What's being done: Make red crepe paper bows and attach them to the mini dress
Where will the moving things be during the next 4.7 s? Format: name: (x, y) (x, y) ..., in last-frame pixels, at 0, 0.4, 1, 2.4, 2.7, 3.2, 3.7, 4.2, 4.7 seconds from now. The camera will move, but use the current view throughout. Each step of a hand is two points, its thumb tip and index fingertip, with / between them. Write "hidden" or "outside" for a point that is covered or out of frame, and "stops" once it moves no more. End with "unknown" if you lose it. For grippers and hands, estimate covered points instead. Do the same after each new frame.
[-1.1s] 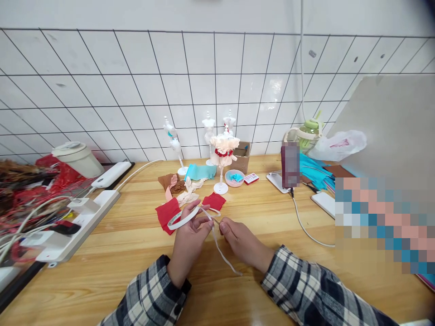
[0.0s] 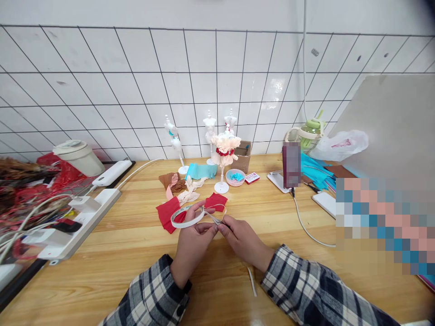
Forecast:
black thread snips: (215, 219) (219, 220) (234, 221) (228, 226) (230, 223) (227, 225) stops
left hand: (219, 224)/(207, 203) (214, 216)/(206, 205) (220, 221)/(212, 213) (219, 225)/(213, 209) (219, 227)/(214, 207) (219, 225)/(211, 204) (220, 227)/(213, 202) (215, 225)/(208, 200) (219, 224)/(207, 201)
right hand: (220, 226)/(223, 234) (220, 225)/(222, 232) (223, 226)/(222, 219) (219, 230)/(218, 231) (223, 228)/(221, 226) (221, 229)/(218, 228) (222, 228)/(218, 226) (220, 232)/(215, 233) (223, 230)/(219, 227)

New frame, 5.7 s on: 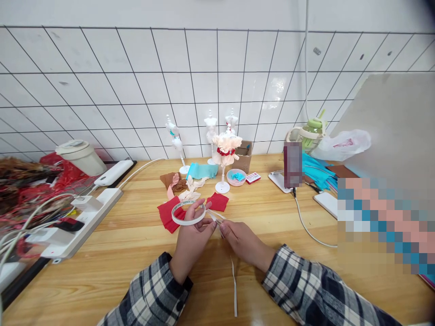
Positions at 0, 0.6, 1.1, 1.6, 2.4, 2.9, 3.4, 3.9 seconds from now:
white double-sided tape roll: (188, 213) (192, 214) (190, 210) (195, 217) (211, 202) (209, 202) (196, 209) (194, 211)
black thread snips: (219, 223) (218, 220) (220, 221) (234, 218) (233, 224) stops
left hand: (218, 222)/(205, 201) (223, 224)/(209, 204) (213, 213)/(210, 208) (219, 218)/(214, 213) (216, 215)/(220, 215) (215, 215)/(212, 213) (222, 223)/(210, 211) (222, 226)/(210, 208)
right hand: (221, 225)/(221, 237) (220, 226)/(225, 236) (220, 225)/(223, 235) (224, 224)/(224, 223) (220, 229)/(221, 231) (220, 227)/(219, 231) (221, 225)/(219, 227) (222, 226)/(222, 232)

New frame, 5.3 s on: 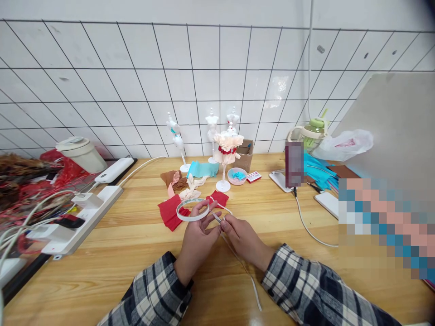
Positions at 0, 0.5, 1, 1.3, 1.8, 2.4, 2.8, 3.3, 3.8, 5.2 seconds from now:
white double-sided tape roll: (193, 210) (192, 210) (191, 210) (192, 204) (190, 196) (204, 201) (198, 200) (185, 197) (134, 183) (186, 204)
black thread snips: (217, 218) (217, 219) (218, 218) (230, 221) (254, 219) (235, 222) (234, 221) (235, 207) (222, 194) (225, 209)
long white tape backing strip: (222, 206) (222, 206) (222, 206) (222, 206) (222, 206) (222, 206) (222, 206) (222, 206) (191, 203) (189, 290)
left hand: (224, 224)/(208, 199) (224, 224)/(207, 200) (225, 224)/(207, 200) (222, 224)/(205, 198) (220, 222)/(204, 197) (222, 220)/(212, 202) (221, 220)/(206, 200) (214, 217)/(195, 194) (164, 206)/(157, 177) (194, 235)/(200, 196)
right hand: (222, 223)/(225, 231) (221, 224)/(226, 234) (221, 222)/(225, 234) (221, 226)/(226, 213) (243, 215)/(243, 225) (223, 224)/(223, 228) (224, 225)/(221, 221) (234, 209)/(228, 205) (224, 196)/(223, 193) (224, 195)/(229, 219)

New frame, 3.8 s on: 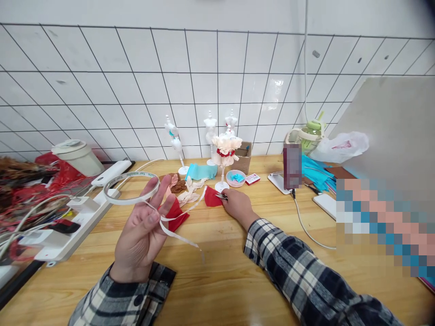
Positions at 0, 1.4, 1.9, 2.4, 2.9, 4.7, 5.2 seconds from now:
white double-sided tape roll: (132, 187) (185, 208) (189, 210) stops
black thread snips: (222, 197) (224, 212) (212, 229) (213, 232) (212, 234) (244, 194) (244, 194)
short white tape backing strip: hidden hidden hidden hidden hidden (236, 222) (248, 210)
long white tape backing strip: (190, 207) (187, 298) (196, 294) (195, 293) (194, 293) (205, 274) (208, 267)
left hand: (162, 210)/(155, 180) (193, 239)/(199, 200) (206, 247)/(201, 199) (208, 247)/(204, 201) (209, 246)/(206, 202) (213, 235)/(205, 202) (214, 231)/(207, 202)
right hand: (223, 199)/(222, 195) (223, 198)/(228, 222) (209, 219)/(224, 238) (209, 222)/(225, 240) (208, 224)/(216, 235) (241, 204)/(241, 205) (254, 195)/(254, 191)

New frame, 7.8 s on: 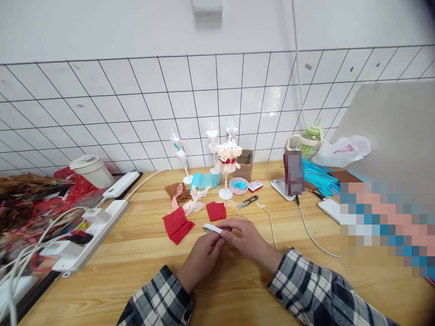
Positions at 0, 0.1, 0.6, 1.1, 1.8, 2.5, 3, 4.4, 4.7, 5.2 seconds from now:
white double-sided tape roll: (213, 230) (214, 230) (211, 229) (218, 221) (273, 193) stops
small red crepe paper piece: (216, 211) (216, 211) (216, 211) (216, 211) (216, 211) (219, 218) (213, 215) (221, 221) (222, 221) (223, 224)
left hand: (226, 238)/(234, 235) (228, 237)/(234, 238) (204, 222)/(208, 222) (204, 218)/(212, 220) (219, 229)/(219, 215) (205, 216)/(207, 214) (220, 243)/(222, 240) (220, 238)/(221, 241) stops
right hand: (220, 233)/(215, 227) (220, 233)/(214, 229) (216, 239)/(207, 229) (227, 233)/(222, 233) (254, 204)/(249, 197) (232, 237)/(224, 238) (226, 237)/(223, 237) (229, 235)/(229, 239) stops

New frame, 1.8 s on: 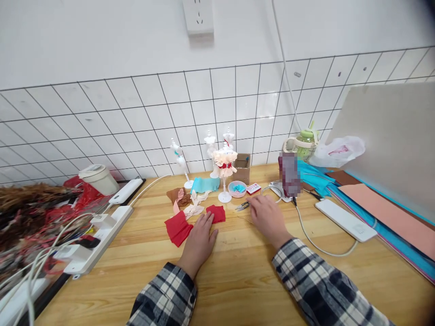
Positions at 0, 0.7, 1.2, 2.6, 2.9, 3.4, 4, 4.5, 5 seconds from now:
small red crepe paper piece: (216, 214) (219, 220) (213, 217) (221, 223) (222, 223) (223, 226) (223, 227) (224, 231) (224, 234)
left hand: (219, 231)/(219, 217) (206, 219)/(208, 217) (219, 244)/(222, 241) (220, 240)/(221, 243) stops
right hand: (252, 206)/(247, 199) (231, 238)/(224, 239) (225, 238)/(223, 239) (228, 236)/(229, 240) stops

